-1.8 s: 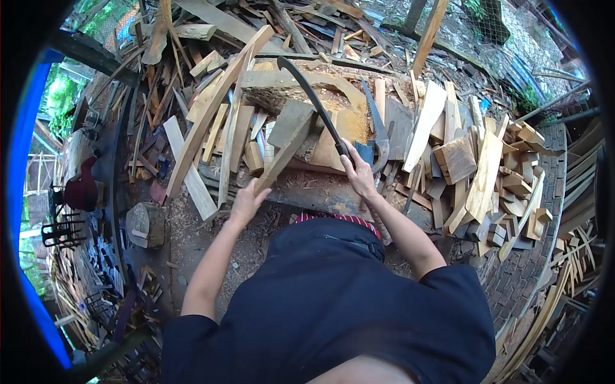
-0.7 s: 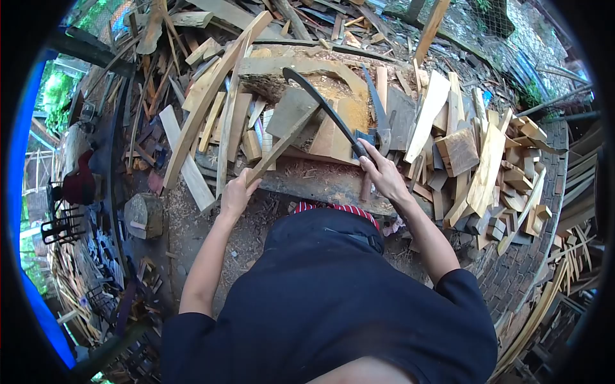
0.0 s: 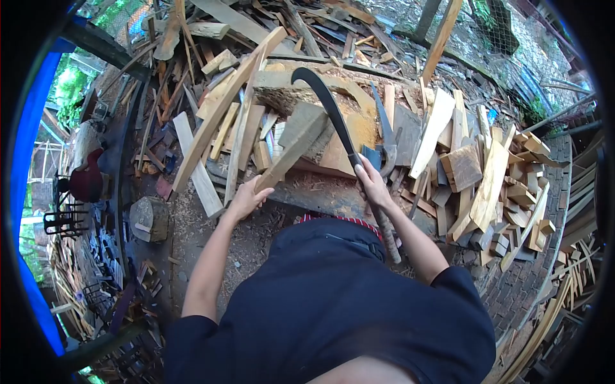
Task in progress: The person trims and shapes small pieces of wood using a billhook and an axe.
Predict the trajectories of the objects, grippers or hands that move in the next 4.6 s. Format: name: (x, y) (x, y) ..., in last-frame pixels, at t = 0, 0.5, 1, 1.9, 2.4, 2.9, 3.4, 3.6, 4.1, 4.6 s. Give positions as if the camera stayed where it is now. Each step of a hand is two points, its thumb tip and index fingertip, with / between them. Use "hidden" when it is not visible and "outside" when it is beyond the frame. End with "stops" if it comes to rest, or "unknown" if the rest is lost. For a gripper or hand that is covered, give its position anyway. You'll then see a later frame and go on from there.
long-handled black billhook: (348, 145) (437, 80) (361, 152) (361, 157) (370, 137) (372, 111) (361, 155) (362, 152) (366, 157) (361, 149)
left hand: (273, 190)/(268, 183) (271, 180)/(264, 171) (267, 180)/(259, 173) (266, 181)/(258, 175) (274, 192)/(269, 188) (270, 179)/(265, 171) (273, 180)/(265, 171) (276, 186)/(272, 182) (268, 191)/(268, 163) (267, 185)/(275, 169)
right hand: (357, 167)/(355, 154) (417, 117)/(443, 77) (372, 168)/(368, 158) (371, 173)/(374, 153) (377, 159)/(377, 139) (374, 148)/(389, 116) (373, 170)/(367, 160) (374, 167)/(369, 155) (370, 177)/(374, 159) (364, 176)/(373, 151)

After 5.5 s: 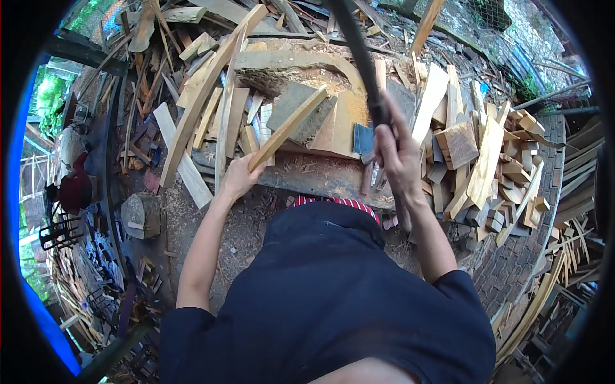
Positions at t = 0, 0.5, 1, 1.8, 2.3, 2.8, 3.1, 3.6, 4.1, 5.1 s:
long-handled black billhook: (371, 88) (354, 136) (377, 112) (355, 127) (361, 138) (361, 143) (354, 138) (363, 139) (366, 115) (378, 99)
left hand: (265, 163)/(261, 155) (268, 168)/(265, 162) (267, 166)/(262, 160) (264, 166)/(261, 158) (268, 169)/(254, 148) (276, 170)/(260, 147) (274, 165)/(258, 144) (273, 172)/(266, 151) (266, 162)/(265, 147) (269, 165)/(266, 156)
right hand: (378, 128)/(385, 95) (367, 153)/(362, 140) (377, 141)/(386, 110) (369, 156)/(370, 133) (370, 160)/(373, 140) (372, 159)/(366, 156) (363, 152)/(355, 160) (367, 154)/(368, 150) (369, 139)/(374, 112) (373, 128)/(384, 100)

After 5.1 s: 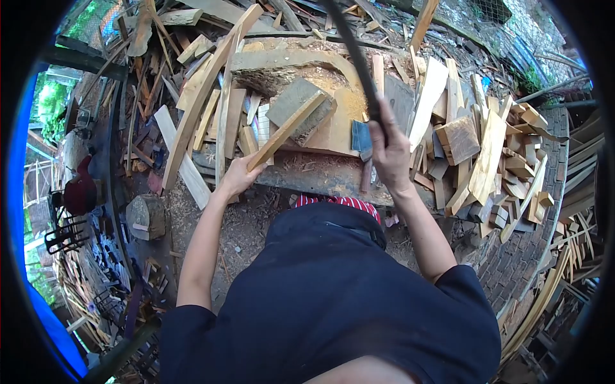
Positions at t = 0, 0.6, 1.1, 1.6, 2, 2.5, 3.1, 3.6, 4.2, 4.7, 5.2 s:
long-handled black billhook: (370, 96) (362, 101) (359, 100) (350, 123) (348, 125) (358, 126) (363, 130) (358, 117) (357, 126) (357, 126) (357, 115)
flat wooden slat: (279, 137) (279, 137) (278, 140) (277, 141) (283, 142) (281, 146) (278, 136) (281, 140) (283, 140) (283, 140) (291, 138)
left hand: (266, 166)/(264, 156) (265, 166)/(265, 157) (265, 168)/(265, 160) (268, 167)/(268, 157) (267, 174)/(264, 147) (275, 170)/(256, 152) (265, 165)/(246, 150) (264, 166)/(261, 150) (267, 166)/(262, 152) (269, 167)/(264, 152) (272, 167)/(269, 153)
right hand: (367, 126)/(376, 97) (364, 128)/(370, 99) (365, 125)/(367, 97) (361, 140)/(359, 119) (353, 145)/(355, 122) (365, 138)/(361, 125) (370, 145)/(370, 130) (364, 138)/(370, 111) (368, 141)/(366, 121) (362, 142)/(364, 123) (363, 135)/(371, 108)

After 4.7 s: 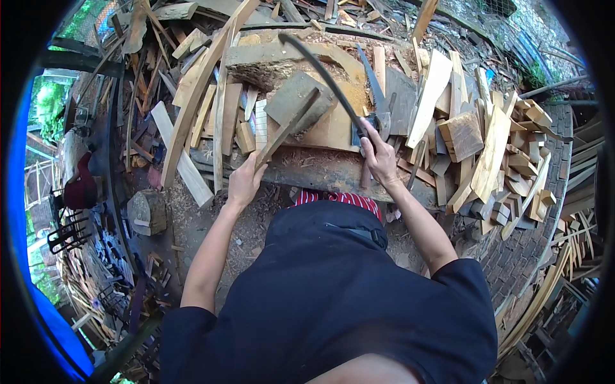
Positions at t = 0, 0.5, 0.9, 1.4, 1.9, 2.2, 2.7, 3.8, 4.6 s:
flat wooden slat: (280, 137) (288, 136) (284, 137) (280, 141) (276, 137) (273, 132) (287, 148) (275, 149) (283, 142)
left hand: (266, 165)/(260, 151) (269, 166)/(266, 151) (267, 166)/(263, 153) (280, 164)/(275, 163) (283, 166)/(259, 138) (262, 167)/(256, 140) (275, 168)/(269, 159) (274, 165)/(254, 144) (276, 164)/(272, 148)
right hand: (362, 139)/(364, 120) (362, 134)/(371, 106) (363, 146)/(364, 123) (352, 138)/(360, 144) (350, 130)/(358, 154) (347, 131)/(353, 150) (343, 131)/(344, 140) (355, 152)/(364, 152) (355, 148)/(361, 138)

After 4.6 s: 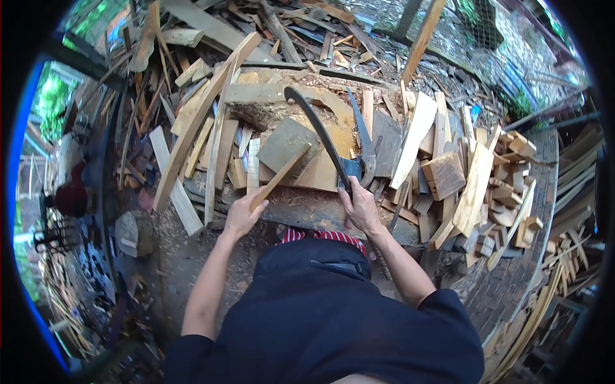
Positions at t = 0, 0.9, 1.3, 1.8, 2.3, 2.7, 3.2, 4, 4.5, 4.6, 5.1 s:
long-handled black billhook: (341, 173) (332, 150) (326, 156) (326, 154) (325, 153) (336, 160) (338, 163) (340, 137) (339, 135) (345, 132) (339, 153)
left hand: (266, 202)/(263, 186) (266, 198)/(263, 187) (266, 199)/(262, 187) (266, 195)/(262, 184) (264, 199)/(261, 187) (267, 199)/(259, 180) (272, 206)/(265, 182) (270, 206)/(265, 197) (269, 205)/(266, 194) (269, 205)/(266, 194) (267, 203)/(266, 210)
right hand: (340, 190)/(346, 181) (344, 174)/(341, 148) (340, 173)/(333, 151) (340, 174)/(335, 151) (341, 171)/(335, 149) (342, 167)/(337, 148) (344, 171)/(340, 154) (348, 158)/(348, 130) (346, 154)/(346, 126) (351, 154)/(354, 124) (344, 156)/(338, 136)

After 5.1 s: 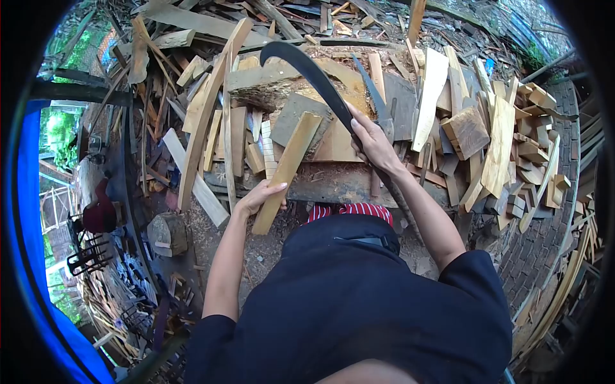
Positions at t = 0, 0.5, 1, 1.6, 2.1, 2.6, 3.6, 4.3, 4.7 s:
long-handled black billhook: (349, 122) (357, 132) (343, 117) (339, 108) (332, 117) (328, 115) (354, 128) (335, 124) (331, 121)
flat wooden slat: (285, 172) (287, 164) (289, 160) (289, 160) (288, 162) (288, 160) (290, 169) stops
left hand: (285, 183)/(286, 190) (296, 184)/(279, 153) (290, 178)/(285, 184) (288, 174)/(282, 173) (287, 176)/(283, 172) (285, 173)/(281, 168) (294, 171)/(294, 166) (290, 170)/(290, 165) (288, 169)/(291, 161)
right hand: (354, 124)/(345, 104) (365, 142)/(363, 121) (353, 134)/(348, 107) (349, 122)/(344, 95) (346, 129)/(337, 103) (342, 125)/(332, 101) (361, 138)/(357, 116) (346, 140)/(339, 115) (350, 143)/(337, 120)

